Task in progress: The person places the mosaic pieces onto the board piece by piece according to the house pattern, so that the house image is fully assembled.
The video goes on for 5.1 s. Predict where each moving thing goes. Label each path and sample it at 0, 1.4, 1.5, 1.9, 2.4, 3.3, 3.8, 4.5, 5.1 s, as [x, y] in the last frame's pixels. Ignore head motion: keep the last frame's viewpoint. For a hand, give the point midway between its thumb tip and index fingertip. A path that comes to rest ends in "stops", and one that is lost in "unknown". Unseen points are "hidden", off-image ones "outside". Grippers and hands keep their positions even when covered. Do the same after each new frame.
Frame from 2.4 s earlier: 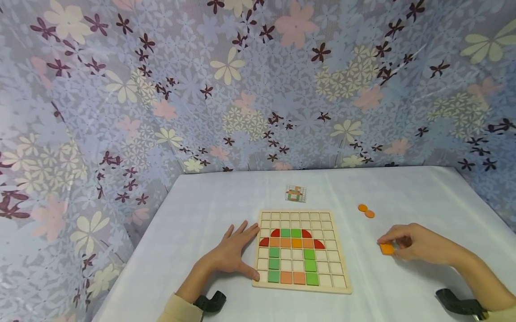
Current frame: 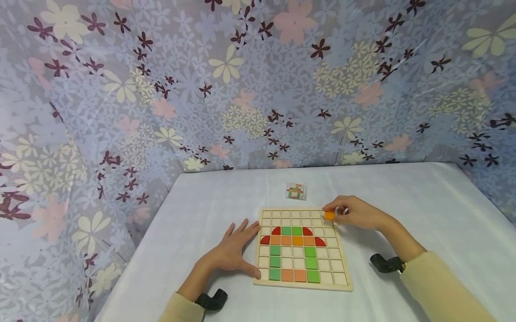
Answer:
orange square tile: [329, 216] [301, 218] [299, 218] [296, 221] stops
right hand: [332, 214] [305, 216] [303, 216] [300, 219] [300, 220] [301, 217] [316, 212] [340, 208] [364, 201]

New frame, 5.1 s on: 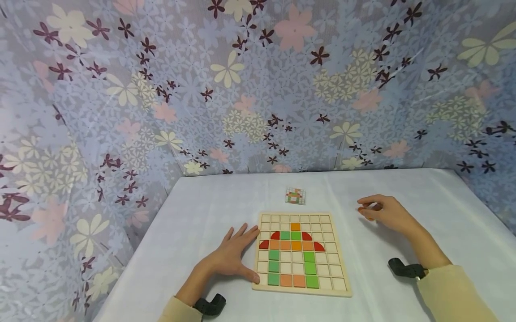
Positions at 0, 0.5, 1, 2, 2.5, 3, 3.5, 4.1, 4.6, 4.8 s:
orange round tile: hidden [362, 211] [356, 215] [347, 213] [338, 209] [324, 209] [309, 211] [298, 213] [295, 217] [295, 217]
right hand: [363, 205] [365, 210] [362, 214] [352, 211] [344, 209] [330, 208] [315, 211] [303, 213] [301, 216] [301, 216]

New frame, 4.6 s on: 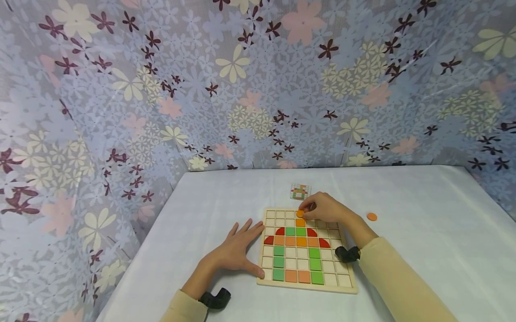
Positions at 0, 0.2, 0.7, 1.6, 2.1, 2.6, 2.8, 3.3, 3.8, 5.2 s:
light orange round tile: [372, 216] [372, 216] [372, 216] [371, 217] [370, 217] [367, 215] [364, 215] [351, 214] [340, 213] [313, 213]
right hand: [306, 213] [306, 213] [319, 208] [366, 208] [372, 217] [368, 213] [365, 213] [354, 212] [344, 212] [317, 212]

